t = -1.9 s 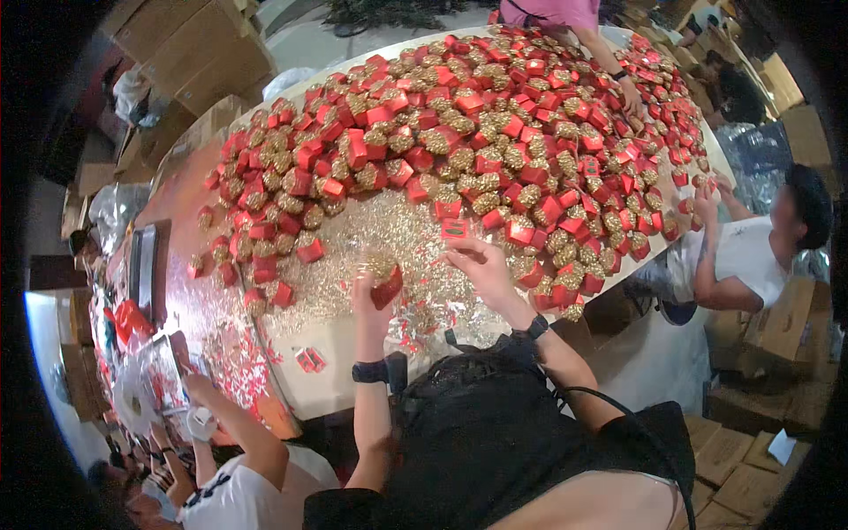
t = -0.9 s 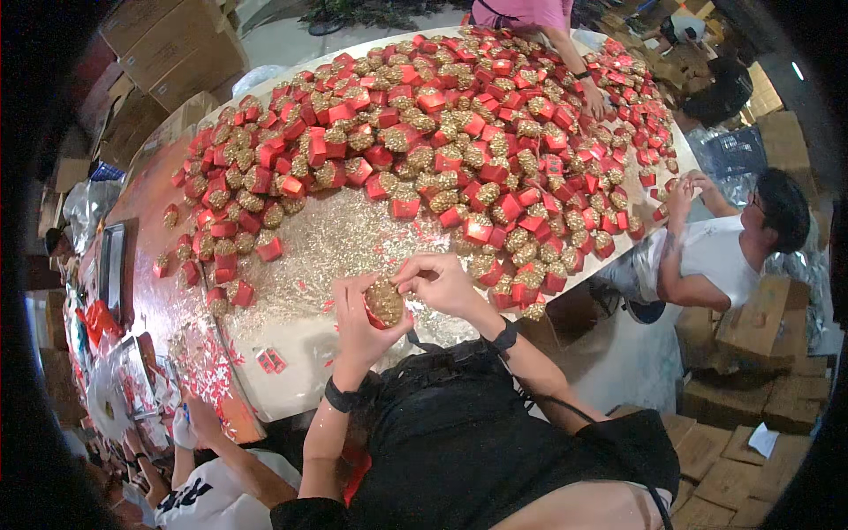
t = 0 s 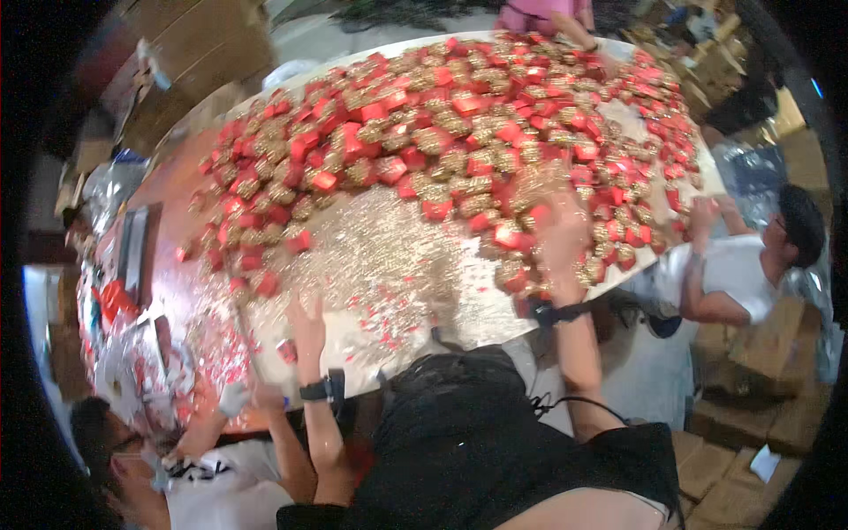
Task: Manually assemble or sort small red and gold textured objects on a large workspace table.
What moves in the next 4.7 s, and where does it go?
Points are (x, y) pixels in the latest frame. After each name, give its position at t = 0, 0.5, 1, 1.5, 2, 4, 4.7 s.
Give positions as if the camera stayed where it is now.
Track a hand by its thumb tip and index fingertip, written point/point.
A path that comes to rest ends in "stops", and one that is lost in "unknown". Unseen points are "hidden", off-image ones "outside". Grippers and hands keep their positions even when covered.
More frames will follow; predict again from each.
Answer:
gold pinecone ornament in red pot: hidden hidden hidden hidden (318, 179) (445, 293) hidden
small red sticker sheet: (286, 351) (305, 331) (405, 302) (419, 306) stops
small red and green sticker sheet: hidden hidden (309, 306) (344, 273) stops
left hand: (327, 302)/(300, 289) (321, 328)/(310, 322) (395, 288)/(390, 275) (390, 257)/(379, 243) (344, 174)/(315, 175) (450, 308)/(441, 281) (359, 282)/(336, 269)
right hand: (533, 211)/(544, 196) (476, 291)/(478, 272) (404, 315)/(395, 286) (437, 310)/(440, 317) (473, 313)/(476, 318) (466, 282)/(467, 283) (590, 206)/(611, 188)

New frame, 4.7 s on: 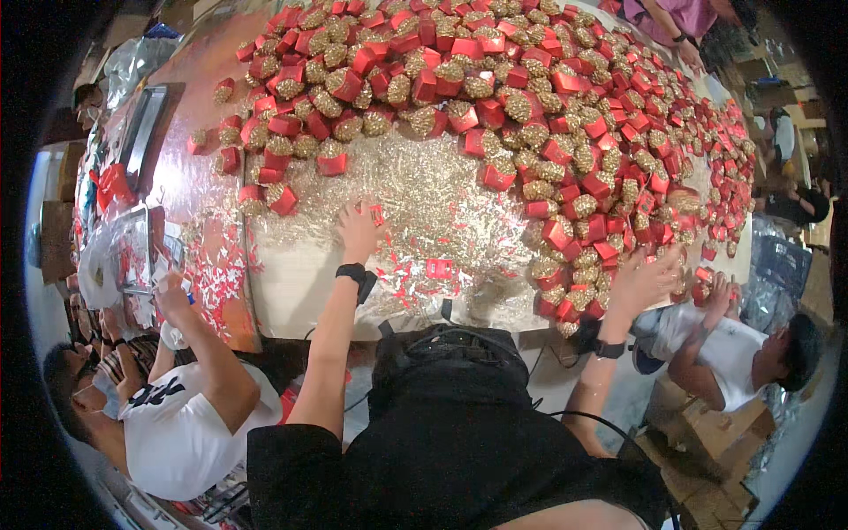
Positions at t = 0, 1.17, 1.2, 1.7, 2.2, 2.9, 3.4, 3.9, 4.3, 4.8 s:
gold pinecone ornament in red pot: (333, 159) (337, 152) (335, 151) (429, 220) (450, 262) (456, 281) (455, 271) hidden hidden hidden
gold pinecone ornament in red pot: (281, 199) (281, 199) (281, 199) (281, 199) (281, 199) (281, 199) (281, 199) (289, 190) (286, 192) (396, 254)
left hand: (383, 222)/(362, 202) (370, 168)/(341, 150) (362, 161)/(333, 144) (439, 231)/(420, 204) (457, 277)/(444, 229) (464, 289)/(459, 246) (465, 289)/(453, 234) (312, 187)/(272, 175) (308, 193)/(289, 180) (384, 229)/(400, 224)
right hand: (652, 250)/(680, 245) (462, 242)/(450, 243) (466, 239)/(453, 240) (478, 227)/(472, 218) (476, 239)/(475, 237) (488, 254)/(483, 255) (502, 247)/(494, 244) (508, 234)/(500, 231) (427, 263)/(419, 251) (450, 240)/(443, 229)

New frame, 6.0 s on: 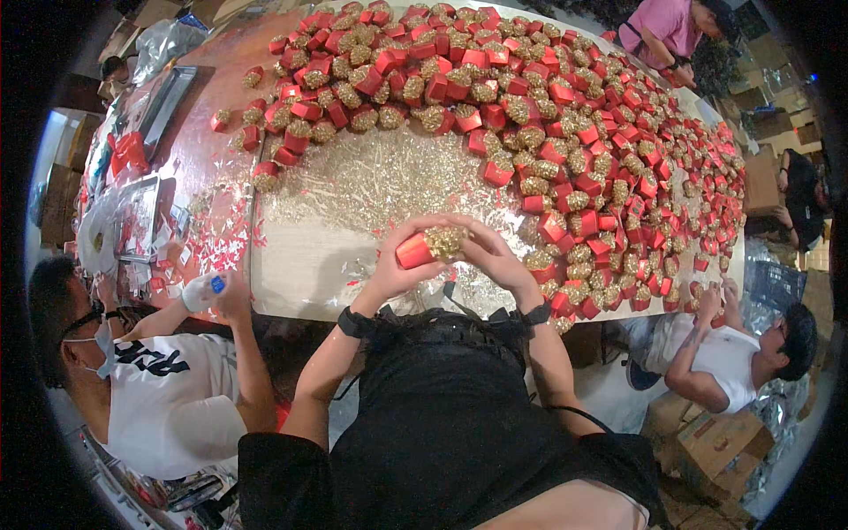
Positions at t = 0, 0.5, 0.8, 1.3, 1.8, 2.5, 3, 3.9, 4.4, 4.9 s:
gold pinecone ornament in red pot: (429, 246) (396, 225) (440, 227) (489, 234) (480, 244) (473, 251) (464, 275) hidden hidden hidden
left hand: (441, 264)/(439, 222) (404, 252)/(408, 220) (439, 240)/(435, 209) (479, 252)/(481, 213) (475, 261)/(474, 221) (473, 267)/(472, 227) (461, 295)/(480, 252) (388, 300)/(366, 294) (391, 301)/(367, 291) (377, 303)/(353, 290)
right hand: (459, 245)/(445, 220) (471, 243)/(466, 242) (483, 231)/(473, 228) (527, 218)/(511, 205) (507, 226)/(507, 216) (497, 238)/(495, 228) (495, 261)/(493, 261) (498, 297)/(505, 305) (484, 288)/(485, 305) (476, 286)/(480, 307)

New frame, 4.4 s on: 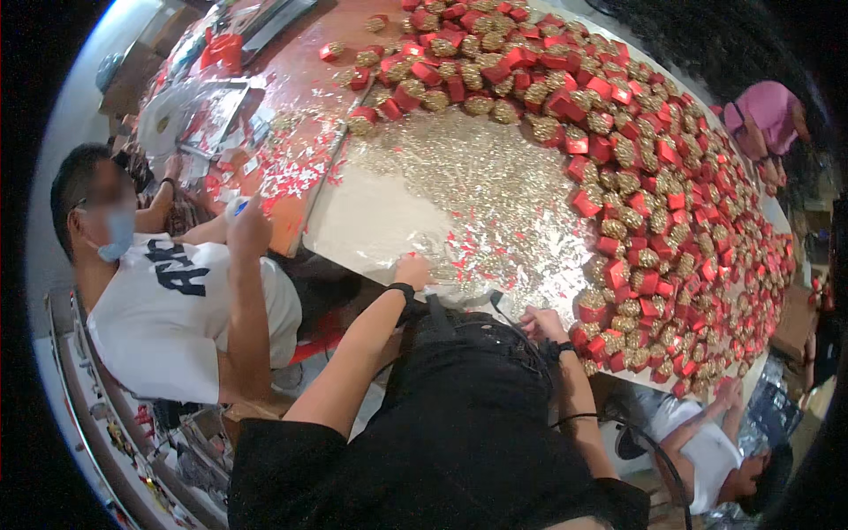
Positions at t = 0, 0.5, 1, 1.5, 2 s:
left hand: (438, 284)/(418, 266) (424, 281)/(406, 260) (421, 284)/(406, 260) (460, 353)/(452, 329) (450, 368)/(461, 352)

